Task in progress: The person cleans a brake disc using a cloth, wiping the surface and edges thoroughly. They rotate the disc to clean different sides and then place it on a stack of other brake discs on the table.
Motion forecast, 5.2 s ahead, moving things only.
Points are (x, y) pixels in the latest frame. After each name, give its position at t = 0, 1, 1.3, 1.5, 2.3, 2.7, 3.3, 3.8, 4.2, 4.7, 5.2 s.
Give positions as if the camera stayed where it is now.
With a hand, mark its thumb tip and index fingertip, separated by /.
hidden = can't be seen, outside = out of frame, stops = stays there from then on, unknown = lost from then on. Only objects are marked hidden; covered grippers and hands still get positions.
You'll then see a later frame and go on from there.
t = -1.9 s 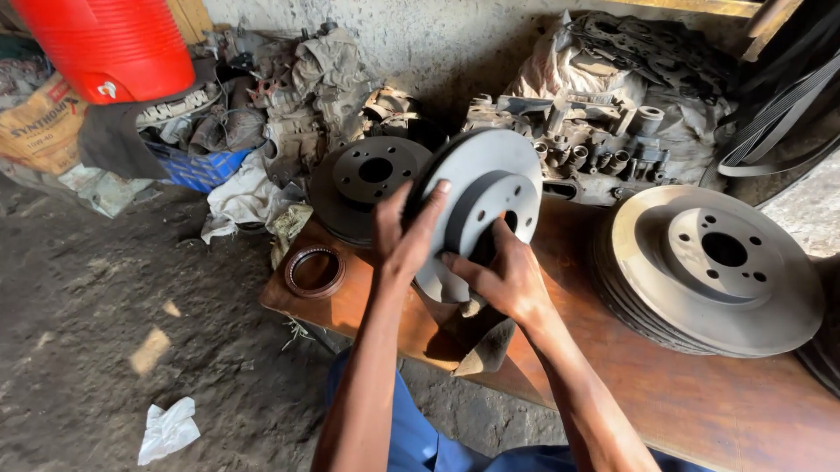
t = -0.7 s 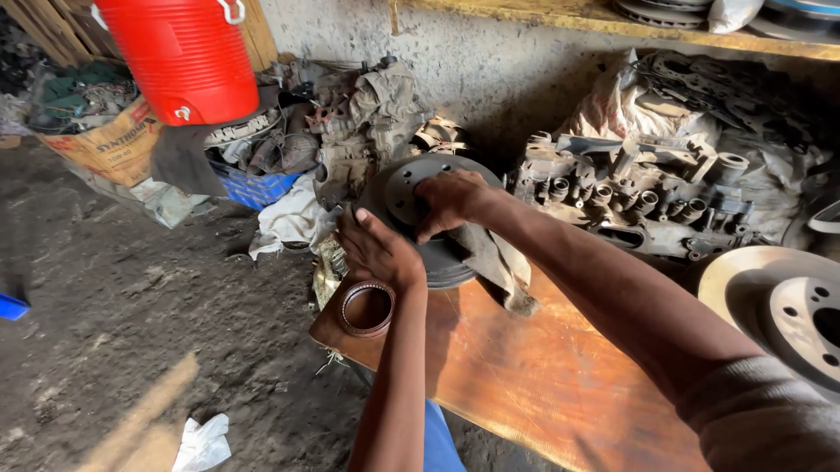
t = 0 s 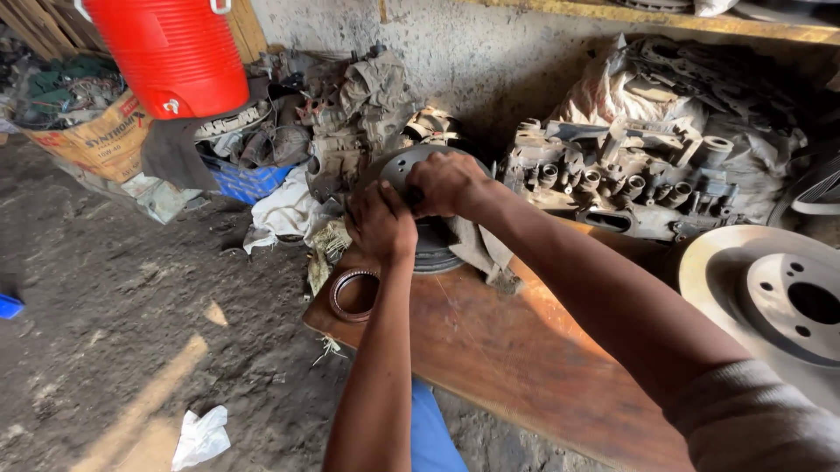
dusty grey brake disc: (798, 312) (798, 312) (798, 312) (787, 314) (782, 320) (769, 307) (715, 255) (578, 301) (553, 268) (566, 274) (577, 256)
dirty grey-brown cloth: (483, 252) (623, 369) (679, 398) (681, 399) (670, 388) (662, 381) (681, 380) (692, 389) (738, 441) (770, 312) (734, 277)
left hand: (382, 183)/(378, 183) (695, 258)/(681, 239) outside/(826, 329) outside/(815, 331) (801, 399)/(807, 333) (794, 378)/(786, 321) outside/(780, 220) (696, 332)/(619, 294) (644, 259)/(584, 236) (624, 243)/(575, 232) (591, 203)/(532, 213)
right hand: (411, 215)/(416, 191) (630, 414)/(636, 397) (667, 430)/(692, 426) (672, 437)/(695, 427) (650, 424)/(682, 413) (650, 423)/(682, 415) (681, 428)/(706, 426) (694, 425)/(716, 428) (757, 450)/(747, 464) (698, 335)/(786, 253) (669, 275)/(725, 241)

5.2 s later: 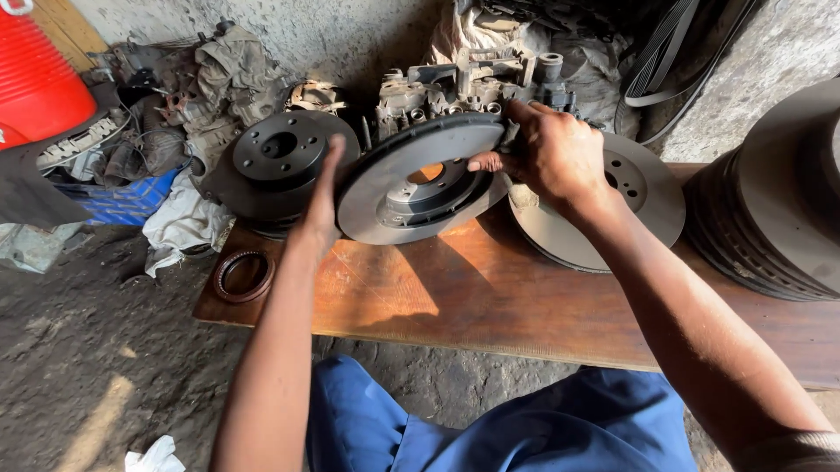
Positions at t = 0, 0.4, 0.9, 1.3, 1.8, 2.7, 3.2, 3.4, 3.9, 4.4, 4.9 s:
dusty grey brake disc: (424, 178) (421, 166) (421, 222) (421, 230) (424, 233) (431, 253) (432, 259) (434, 257) (433, 248) stops
dirty grey-brown cloth: (517, 155) (503, 145) (504, 220) (497, 218) (499, 220) (507, 249) (511, 245) (536, 201) (578, 224) (564, 234) (496, 260)
left hand: (361, 112)/(358, 145) (331, 185)/(331, 183) (341, 200)/(337, 205) (343, 206)/(339, 221) (351, 200)/(348, 224) (365, 216)/(358, 237) (388, 233)/(345, 225) stops
right hand: (467, 166)/(509, 128) (456, 142)/(501, 117) (453, 171)/(499, 175) (451, 176)/(493, 178) (453, 200)/(488, 184) (465, 222)/(498, 209) (477, 216)/(517, 197) (518, 188)/(551, 176) (593, 236)/(618, 224) (570, 239)/(573, 229) (505, 276)/(498, 259)

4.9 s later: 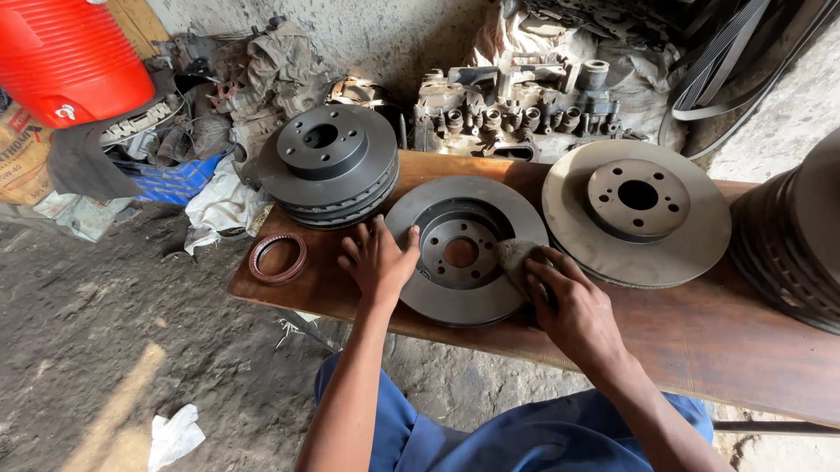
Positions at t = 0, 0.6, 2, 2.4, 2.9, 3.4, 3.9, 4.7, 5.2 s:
dirty grey-brown cloth: (525, 265) (524, 236) (510, 266) (502, 218) (507, 277) (513, 236) (511, 222) (513, 250) (503, 256)
left hand: (414, 228)/(381, 222) (422, 216)/(409, 189) (418, 221)/(403, 194) (413, 227)/(394, 205) (410, 226)/(388, 204) (409, 233)/(387, 213) (408, 234)/(384, 216) stops
right hand: (533, 281)/(528, 263) (525, 248)/(525, 220) (511, 281)/(513, 255) (506, 236)/(509, 206) (514, 313)/(513, 272) (520, 263)/(519, 232) (525, 250)/(519, 219) (516, 275)/(519, 240) (510, 290)/(510, 256)

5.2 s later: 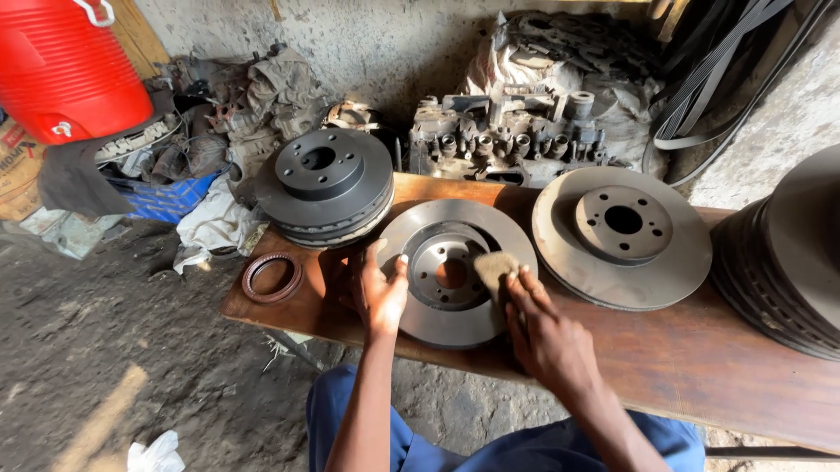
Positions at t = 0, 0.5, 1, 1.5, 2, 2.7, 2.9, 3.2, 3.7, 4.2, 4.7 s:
dirty grey-brown cloth: (499, 278) (462, 320) (511, 255) (496, 286) (480, 314) (492, 280) (486, 306) (498, 285) (496, 274) (490, 296) (504, 270)
left hand: (399, 259)/(385, 242) (404, 261)/(391, 231) (412, 261)/(399, 228) (409, 251)/(399, 223) (407, 257)/(386, 229) (404, 268)/(390, 247) (404, 268)/(391, 247) (403, 266)/(396, 247) (401, 264)/(395, 245) (399, 268)/(399, 249) (399, 268)/(400, 252)
right hand: (507, 312)/(506, 278) (469, 362)/(473, 319) (512, 283)/(516, 250) (503, 327)/(504, 283) (491, 352)/(490, 312) (502, 318)/(497, 281) (496, 348)/(491, 304) (505, 314)/(505, 278) (510, 309)/(502, 271) (504, 331)/(502, 286) (511, 302)/(510, 265)

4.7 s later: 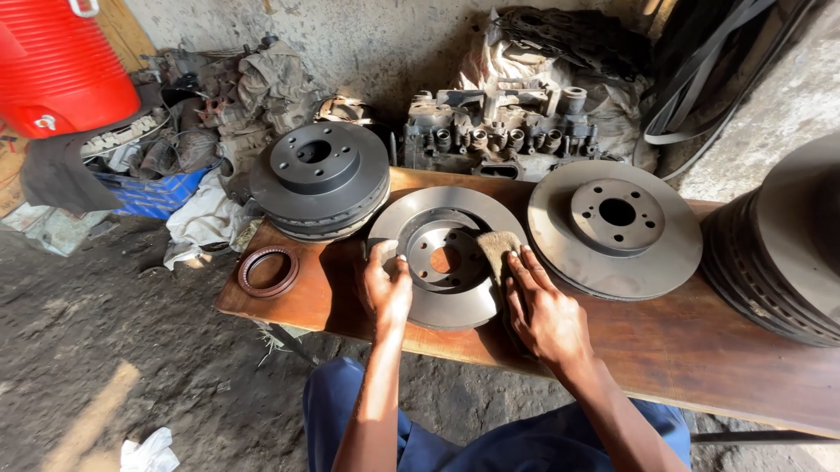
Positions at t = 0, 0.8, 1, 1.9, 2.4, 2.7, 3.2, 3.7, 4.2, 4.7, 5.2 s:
dirty grey-brown cloth: (501, 260) (498, 240) (489, 225) (474, 209) (489, 256) (488, 282) (490, 229) (492, 228) (505, 275) (500, 262) (521, 275)
left hand: (397, 260)/(398, 243) (399, 258)/(397, 243) (400, 256)/(396, 241) (407, 224)/(406, 209) (408, 223)/(407, 207) (406, 221)/(398, 196) (403, 226)/(390, 209) (400, 230)/(385, 208) (400, 228)/(383, 209) (398, 237)/(372, 218) (403, 248)/(374, 223)
right hand: (509, 291)/(508, 254) (499, 269)/(502, 239) (495, 246)/(498, 219) (479, 220)/(469, 197) (473, 297)/(487, 261) (473, 329)/(485, 284) (470, 264)/(488, 225) (476, 265)/(494, 229) (474, 320)/(495, 273) (473, 302)/(494, 261) (475, 242)/(472, 211)

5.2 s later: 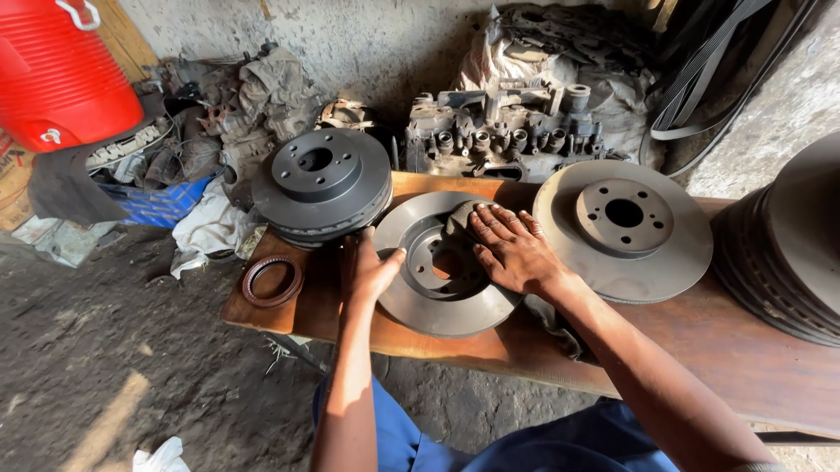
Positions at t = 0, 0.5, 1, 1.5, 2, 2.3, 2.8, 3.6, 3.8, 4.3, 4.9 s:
dirty grey-brown cloth: (525, 282) (524, 281) (552, 304) (546, 296) (525, 271) (511, 252) (544, 321) (536, 309) (538, 309) (529, 314) (540, 329)
left hand: (404, 257)/(375, 232) (404, 248)/(378, 228) (402, 245)/(374, 227) (402, 250)/(379, 227) (406, 262)/(389, 239) (401, 263)/(378, 243) (398, 263)/(383, 248) (410, 268)/(384, 244) (403, 254)/(383, 229) (403, 253)/(391, 236) (401, 257)/(392, 243)
right hand: (477, 249)/(474, 217) (481, 264)/(484, 227) (465, 297)/(485, 273) (476, 290)/(489, 262) (467, 228)/(481, 201) (473, 264)/(492, 232) (456, 359)/(478, 301) (465, 241)/(487, 209) (463, 229)/(483, 200) (462, 249)/(489, 220) (439, 323)/(476, 281)

